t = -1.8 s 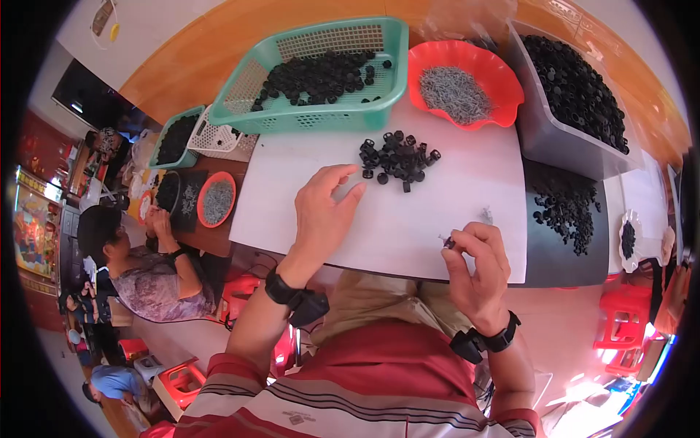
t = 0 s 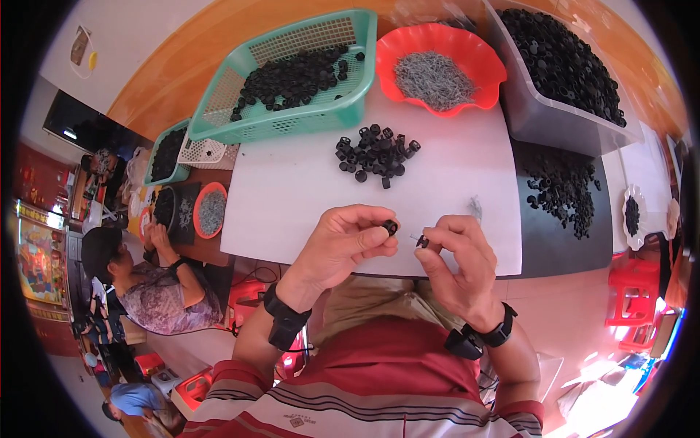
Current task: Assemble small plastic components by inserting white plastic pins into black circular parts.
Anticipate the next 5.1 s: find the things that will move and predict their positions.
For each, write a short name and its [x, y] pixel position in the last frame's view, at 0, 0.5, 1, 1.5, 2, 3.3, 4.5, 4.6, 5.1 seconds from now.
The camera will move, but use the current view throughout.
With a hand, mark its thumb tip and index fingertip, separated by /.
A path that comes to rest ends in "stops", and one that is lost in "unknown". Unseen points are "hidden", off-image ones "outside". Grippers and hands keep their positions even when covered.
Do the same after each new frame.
black slotted plastic cap: [389, 228] [401, 237] [404, 239] [411, 243] [415, 250] [419, 268] [380, 228] [381, 230] [374, 227]
left hand: [379, 231]/[388, 214] [385, 237]/[401, 222] [390, 240]/[404, 224] [398, 245]/[410, 230] [405, 251]/[416, 235] [412, 267]/[412, 248] [381, 238]/[374, 224] [382, 240]/[375, 225] [375, 238]/[370, 224]
right hand: [420, 249]/[428, 234] [414, 252]/[418, 234] [411, 252]/[416, 234] [415, 254]/[420, 233] [420, 259]/[425, 242] [415, 276]/[419, 257] [490, 226]/[484, 226] [486, 226]/[488, 229] [476, 224]/[476, 218]

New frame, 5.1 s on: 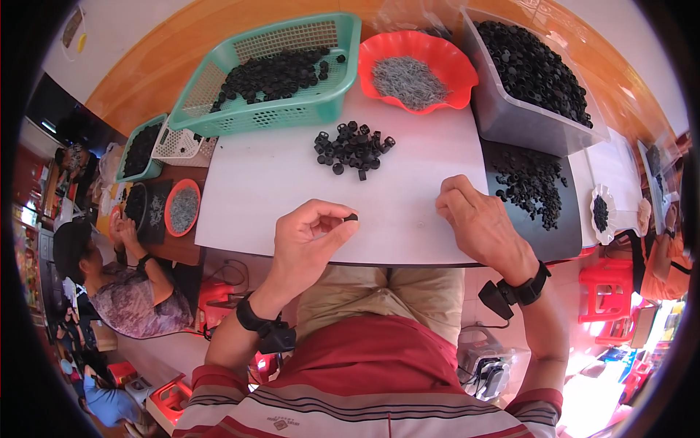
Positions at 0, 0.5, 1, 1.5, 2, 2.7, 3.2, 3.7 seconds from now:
black slotted plastic cap: [351, 218] [330, 189] [260, 75] hidden hidden hidden hidden hidden
grey-white plastic pin: hidden hidden hidden [446, 198] [441, 221] [437, 228] [442, 217] [434, 224]
left hand: [351, 228]/[347, 215] [333, 196]/[328, 186] [268, 83]/[261, 75] [408, 214]/[407, 198] [436, 220]/[437, 213] [430, 225]/[430, 219] [425, 217]/[423, 211] [427, 227]/[426, 221]
right hand: [448, 215]/[448, 210] [449, 210]/[445, 204] [449, 214]/[448, 207] [455, 208]/[456, 199] [447, 225]/[449, 216] [443, 235]/[444, 227] [450, 224]/[450, 214] [441, 233]/[441, 219]

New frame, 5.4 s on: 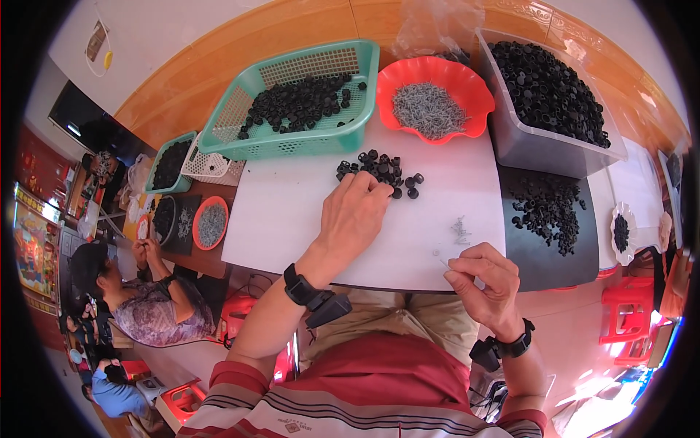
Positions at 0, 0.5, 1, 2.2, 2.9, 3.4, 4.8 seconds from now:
grey-white plastic pin: [444, 264] [449, 262] [445, 264] [435, 261] [406, 264] [405, 267] [415, 269]
small black disc: hidden hidden hidden [350, 201] [397, 260] [397, 264] [413, 272]
left hand: [385, 202]/[386, 193] [383, 205]/[383, 189] [330, 196]/[329, 178] [354, 211]/[349, 195] [401, 270]/[404, 248] [402, 274]/[403, 254] [404, 271]/[413, 266]
right hand: [449, 272]/[450, 265] [453, 271]/[455, 263] [449, 273]/[451, 265] [436, 269]/[438, 259] [414, 266]/[413, 260] [414, 270]/[414, 266] [421, 272]/[418, 265]

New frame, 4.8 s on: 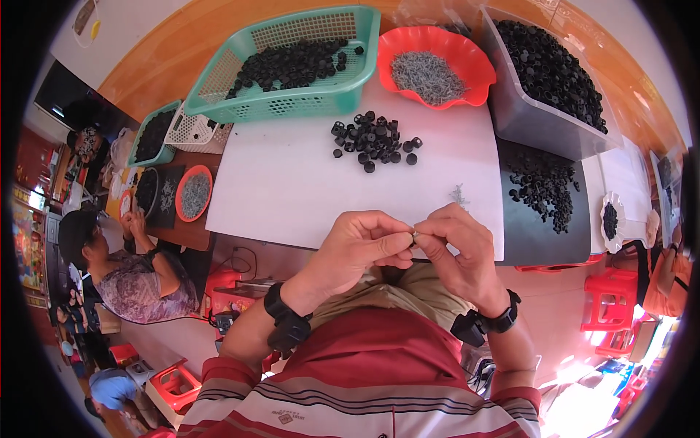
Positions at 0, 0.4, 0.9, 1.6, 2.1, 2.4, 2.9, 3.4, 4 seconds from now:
grey-white plastic pin: [415, 235] [418, 235] [416, 225] [409, 224] [444, 221] [446, 218] [431, 214] [428, 210] [407, 214]
small black disc: [412, 239] [416, 238] [416, 229] [417, 227] [452, 226] [453, 222] [438, 216] [436, 213] [412, 216]
black slotted plastic cap: [369, 166] [369, 166] [369, 166] [369, 166] [373, 167] [376, 181] [379, 198] [387, 197] [400, 208]
left hand: [403, 238]/[411, 233] [400, 228]/[404, 231] [400, 223]/[412, 211] [392, 218]/[397, 198] [371, 178]/[366, 170] [375, 190]/[374, 183] [385, 208]/[381, 190] [377, 194]/[386, 185] [385, 207]/[396, 196]
right hand: [421, 239]/[418, 231] [414, 247]/[414, 219] [411, 242]/[417, 218] [414, 232]/[421, 217] [445, 234]/[455, 217] [448, 231]/[456, 215] [433, 225]/[441, 209] [431, 222]/[439, 204] [410, 226]/[419, 204]

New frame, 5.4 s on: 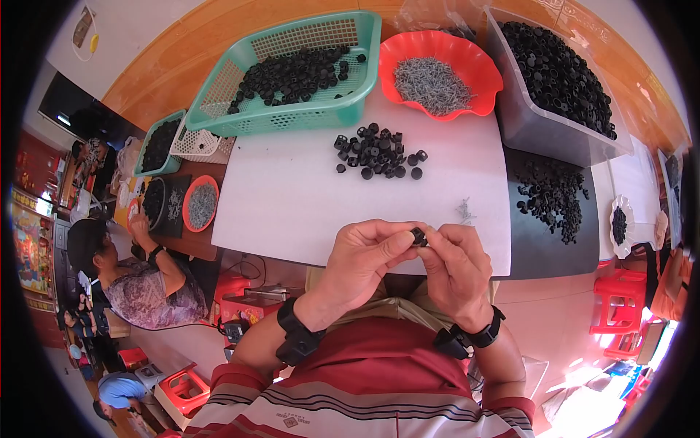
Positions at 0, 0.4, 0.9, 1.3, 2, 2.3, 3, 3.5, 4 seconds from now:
left hand: [401, 235]/[412, 231] [407, 235]/[417, 228] [412, 238]/[420, 228] [417, 238]/[426, 226] [418, 238]/[421, 230] [413, 236]/[421, 226] [413, 232]/[418, 224] [405, 233]/[412, 226] [406, 236]/[409, 227]

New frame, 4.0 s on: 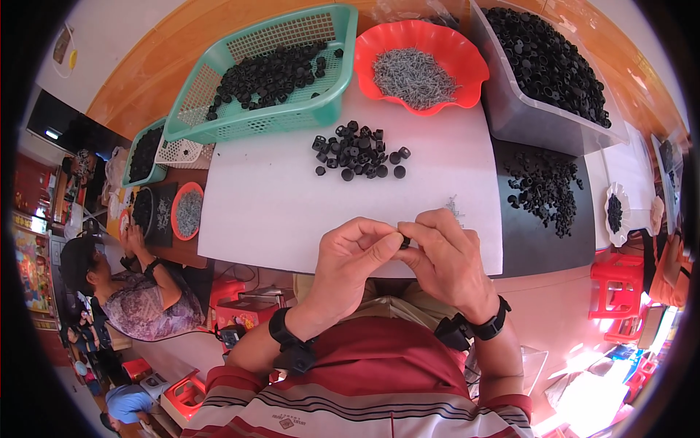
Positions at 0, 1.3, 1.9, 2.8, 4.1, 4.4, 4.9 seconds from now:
black slotted plastic cap: [405, 241] [383, 234] [295, 140] hidden hidden hidden hidden
grey-white plastic pin: hidden hidden [451, 205] [458, 216] [466, 226] [472, 221] [465, 214]
black round plastic part: [348, 174] [348, 174] [348, 174] [348, 174] [370, 185] [368, 184] [376, 196]
left hand: [391, 240]/[393, 230] [378, 238]/[374, 229] [295, 154]/[290, 143] [278, 119]/[274, 109] [366, 196]/[368, 182] [365, 197]/[365, 180] [375, 203]/[378, 193]
right hand: [399, 250]/[403, 226] [419, 240]/[424, 219] [453, 219]/[456, 206] [462, 227]/[464, 218] [466, 236]/[470, 226] [474, 230]/[477, 220] [475, 222]/[472, 208]

